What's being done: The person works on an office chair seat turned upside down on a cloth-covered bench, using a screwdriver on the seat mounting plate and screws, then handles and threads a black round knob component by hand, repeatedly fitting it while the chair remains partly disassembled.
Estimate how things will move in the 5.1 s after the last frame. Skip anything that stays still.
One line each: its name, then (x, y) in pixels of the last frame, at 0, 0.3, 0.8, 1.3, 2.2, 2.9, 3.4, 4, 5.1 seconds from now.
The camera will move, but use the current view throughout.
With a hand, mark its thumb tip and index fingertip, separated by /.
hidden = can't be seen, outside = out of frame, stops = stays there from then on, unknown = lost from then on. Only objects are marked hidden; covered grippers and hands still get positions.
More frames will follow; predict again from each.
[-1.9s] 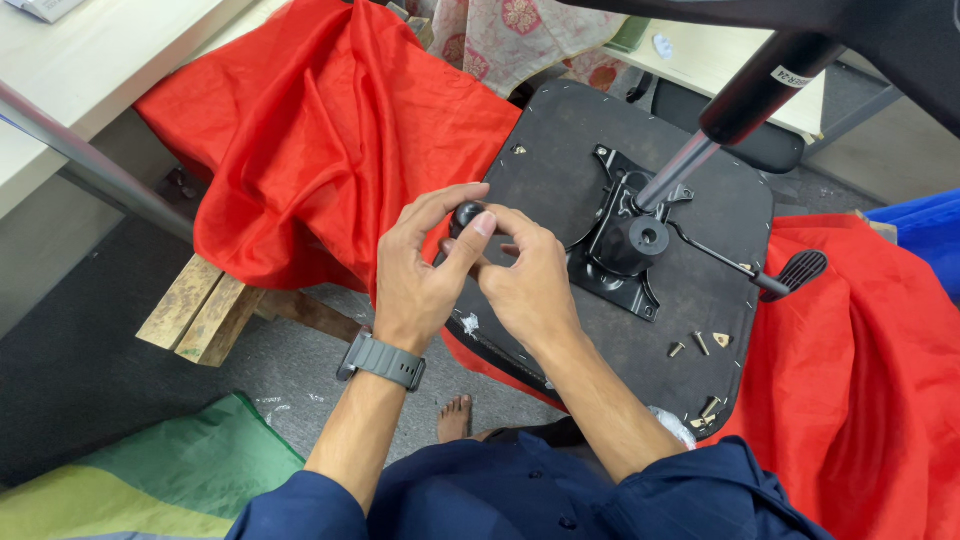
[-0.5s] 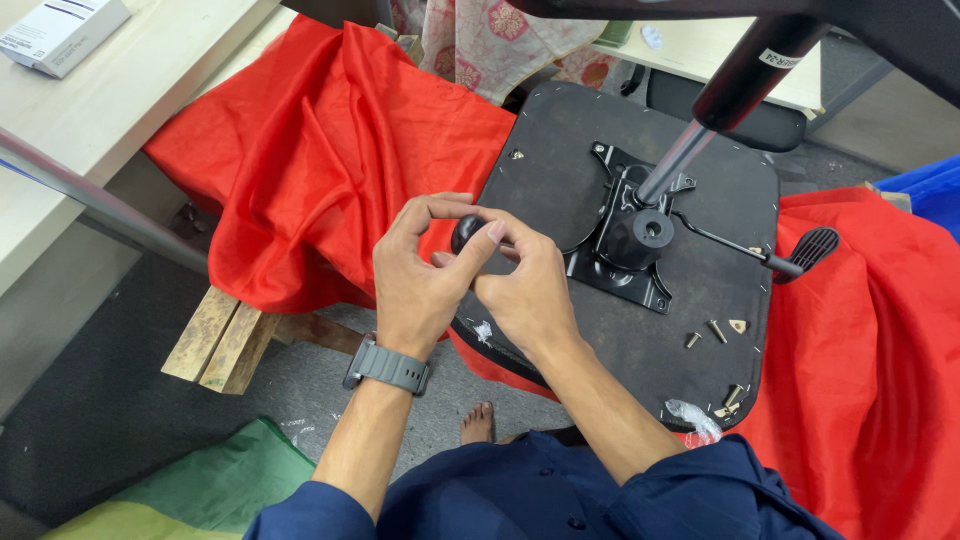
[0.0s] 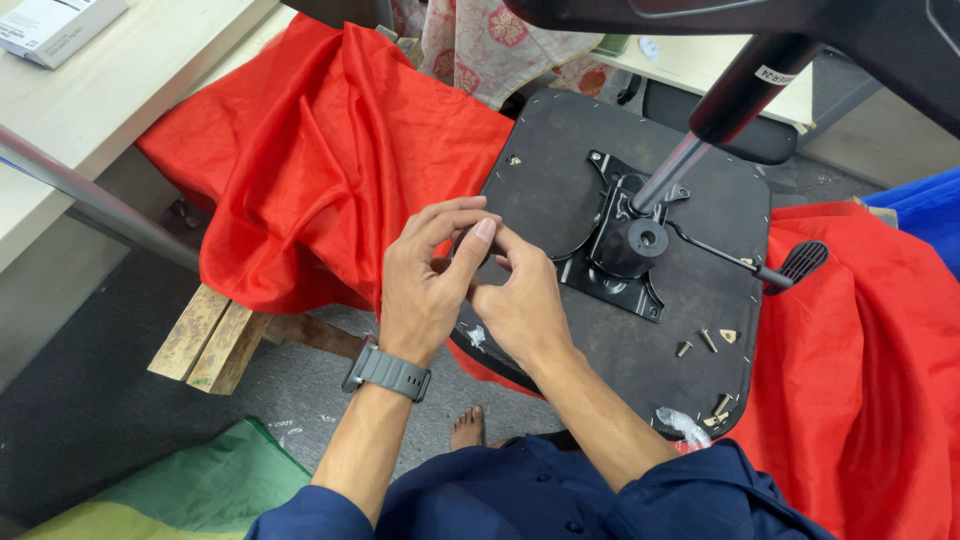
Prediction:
black-handled screwdriver: (470, 252) (478, 245) (477, 241) (471, 237) (465, 239) (456, 235) (471, 249) (460, 251) (438, 243)
left hand: (484, 231)/(491, 220) (506, 247)/(482, 228) (504, 240)/(472, 223) (502, 240)/(463, 219) (467, 231)/(475, 208) (461, 236)/(466, 203) (472, 244)/(475, 204) (485, 257)/(462, 210) (475, 232)/(422, 227)
right hand: (460, 270)/(459, 231) (465, 268)/(457, 233) (463, 261)/(475, 226) (472, 271)/(476, 203) (453, 265)/(484, 172) (456, 263)/(496, 159) (455, 268)/(501, 152) (441, 277)/(464, 237) (445, 266)/(468, 211)

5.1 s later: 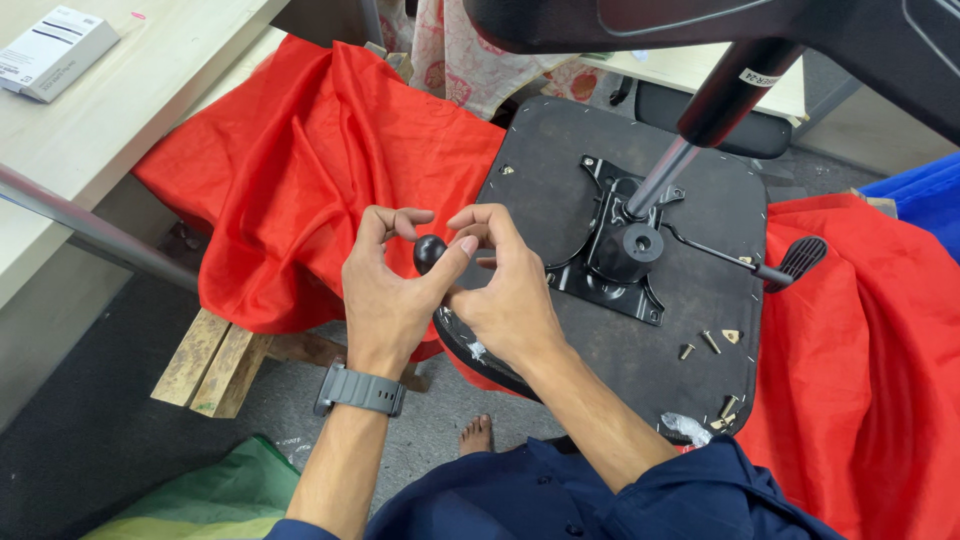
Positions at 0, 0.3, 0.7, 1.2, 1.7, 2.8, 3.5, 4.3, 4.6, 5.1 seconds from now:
black-handled screwdriver: (430, 255) (430, 242) (448, 241) (456, 241) (465, 235) (464, 223) (459, 226) (450, 221) (446, 218) (452, 235)
left hand: (466, 243)/(414, 240) (443, 242)/(440, 208) (478, 244)/(456, 221) (483, 247)/(463, 216) (506, 246)/(476, 206) (487, 231)/(478, 190) (467, 217)/(463, 187) (458, 209)/(449, 185) (468, 210)/(438, 196) (457, 208)/(456, 186)
right hand: (439, 277)/(459, 222) (433, 271)/(463, 203) (448, 269)/(468, 184) (451, 267)/(480, 178) (461, 267)/(479, 176) (465, 250)/(487, 137) (453, 246)/(485, 136) (447, 240)/(463, 151) (442, 243)/(452, 154) (450, 248)/(474, 135)

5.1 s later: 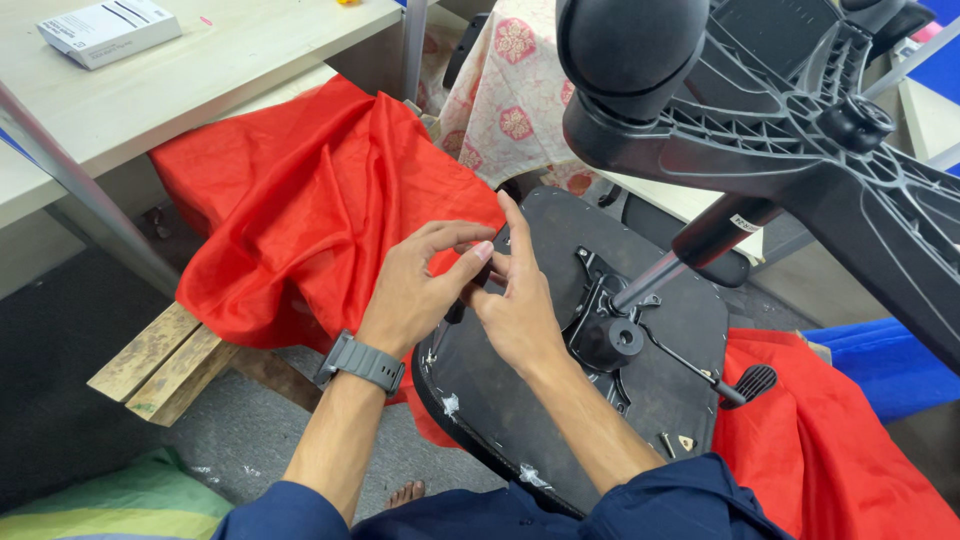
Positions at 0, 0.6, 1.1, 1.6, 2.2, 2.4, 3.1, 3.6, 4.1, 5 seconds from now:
black-handled screwdriver: (471, 274) (463, 275) (481, 272) (479, 279) (478, 272) (472, 272) (475, 271) (473, 278) (478, 279) (495, 271)
left hand: (485, 252)/(484, 233) (488, 262)/(465, 248) (509, 269)/(485, 252) (520, 287)/(477, 264) (517, 281)/(476, 257) (513, 282)/(473, 260) (507, 274)/(476, 257) (488, 246)/(508, 237) (498, 261)/(507, 250) (491, 259)/(505, 237)
right hand: (465, 285)/(509, 194) (463, 280)/(511, 201) (476, 287)/(523, 219) (486, 304)/(499, 258) (482, 296)/(493, 256) (482, 302)/(489, 256) (479, 301)/(503, 226) (467, 281)/(510, 204) (472, 287)/(523, 207) (477, 278)/(542, 204)

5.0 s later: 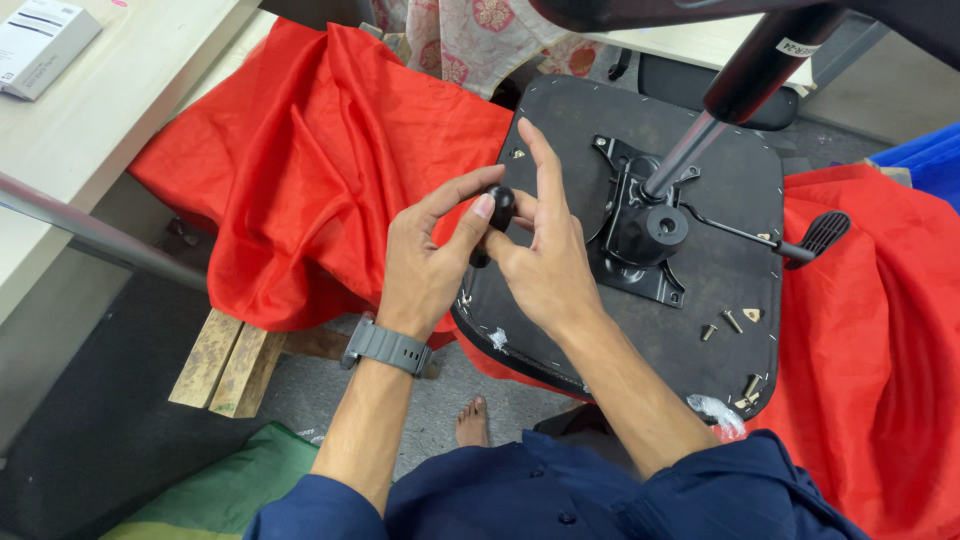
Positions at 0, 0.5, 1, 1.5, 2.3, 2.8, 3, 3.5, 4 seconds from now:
left hand: (487, 204)/(498, 173) (505, 217)/(498, 178) (516, 229)/(489, 201) (520, 232)/(497, 206) (516, 235)/(485, 209) (510, 227)/(491, 198) (510, 227)/(486, 198) (517, 236)/(495, 204) (506, 229)/(492, 196)
right hand: (479, 227)/(530, 122) (493, 234)/(531, 136) (486, 252)/(519, 149) (488, 248)/(522, 150) (484, 255)/(505, 165) (479, 241)/(514, 154) (475, 242)/(487, 196) (483, 255)/(486, 206) (477, 252)/(486, 210)

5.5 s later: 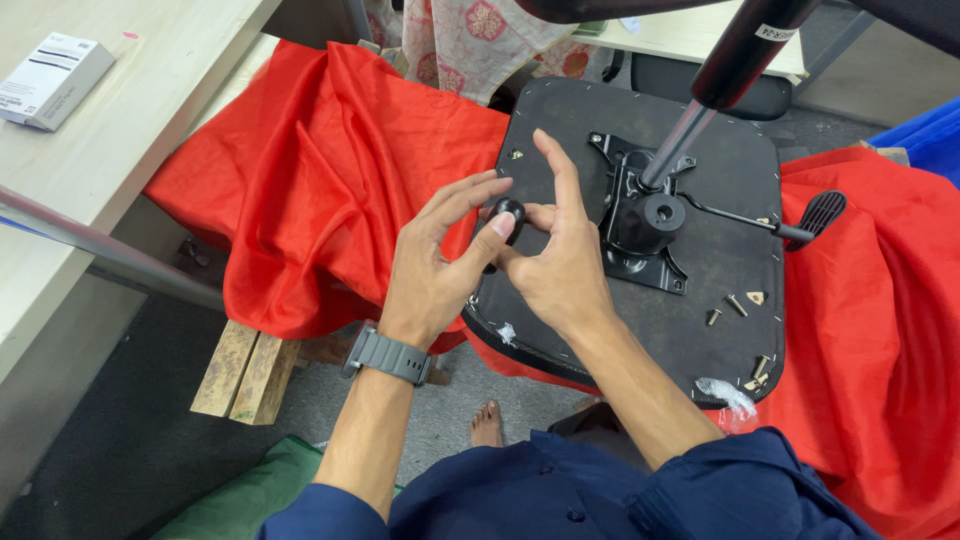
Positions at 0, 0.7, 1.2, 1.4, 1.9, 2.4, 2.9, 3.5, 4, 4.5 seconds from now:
black-handled screwdriver: (504, 224) (503, 223) (501, 242) (500, 242) (505, 259) (517, 258) (536, 262) (614, 281) (607, 266) (586, 255)
silver screw: hidden hidden (427, 278) (427, 278) (427, 278) (418, 282) (474, 278) (548, 273) (569, 297) (567, 307)
left hand: (510, 226)/(506, 181) (509, 228)/(517, 181) (364, 249)/(375, 235) (389, 309)/(394, 305) (431, 274)/(420, 285) (423, 288)/(407, 293) (432, 286)/(417, 299) (541, 283)/(529, 285) (562, 312)/(549, 303) (557, 295)/(552, 293)
right hand: (486, 242)/(544, 128) (488, 249)/(536, 127) (490, 260)/(517, 165) (491, 259)/(518, 166) (495, 271)/(519, 183) (511, 257)/(544, 191) (539, 240)/(563, 199) (676, 236)/(663, 241) (676, 232)/(659, 240) (657, 210)/(637, 226)

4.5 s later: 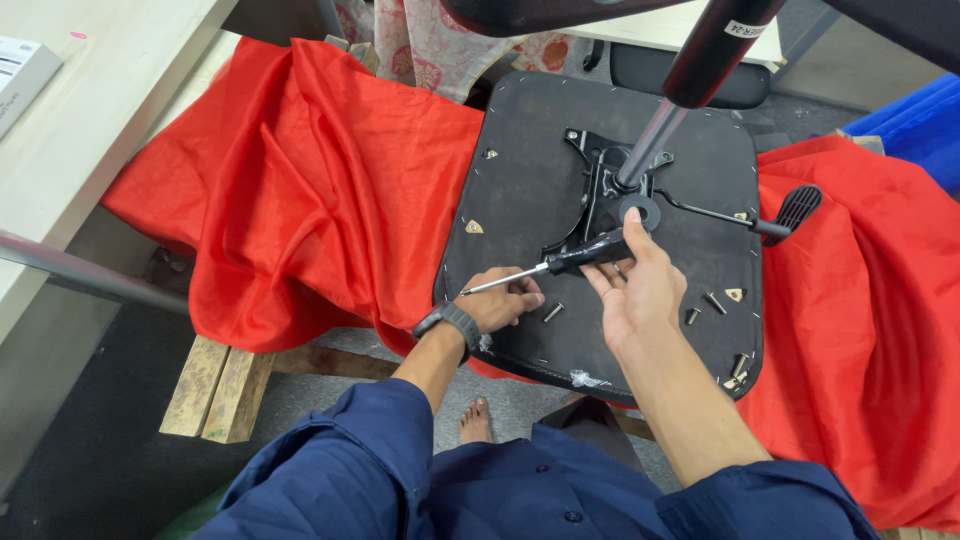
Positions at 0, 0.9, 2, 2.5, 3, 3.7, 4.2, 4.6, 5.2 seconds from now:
black-handled screwdriver: (567, 260) (567, 251) (506, 211) (497, 207) (484, 197) (492, 209) (492, 192) (502, 183) (511, 184)
left hand: (540, 299)/(535, 296) (595, 226)/(592, 190) (505, 154)/(497, 139) (481, 131)/(487, 124) (449, 119)/(456, 126) (418, 125)/(451, 137) (419, 81)/(447, 125) (437, 75)/(472, 113) (457, 108)/(485, 90)
right hand: (636, 213)/(617, 229) (590, 176)/(583, 182) (512, 247)/(500, 253) (513, 271)/(505, 264) (536, 275)/(533, 269) (579, 269)/(564, 262) (575, 256)/(556, 242) (573, 246)/(556, 229) (578, 259)/(560, 248)

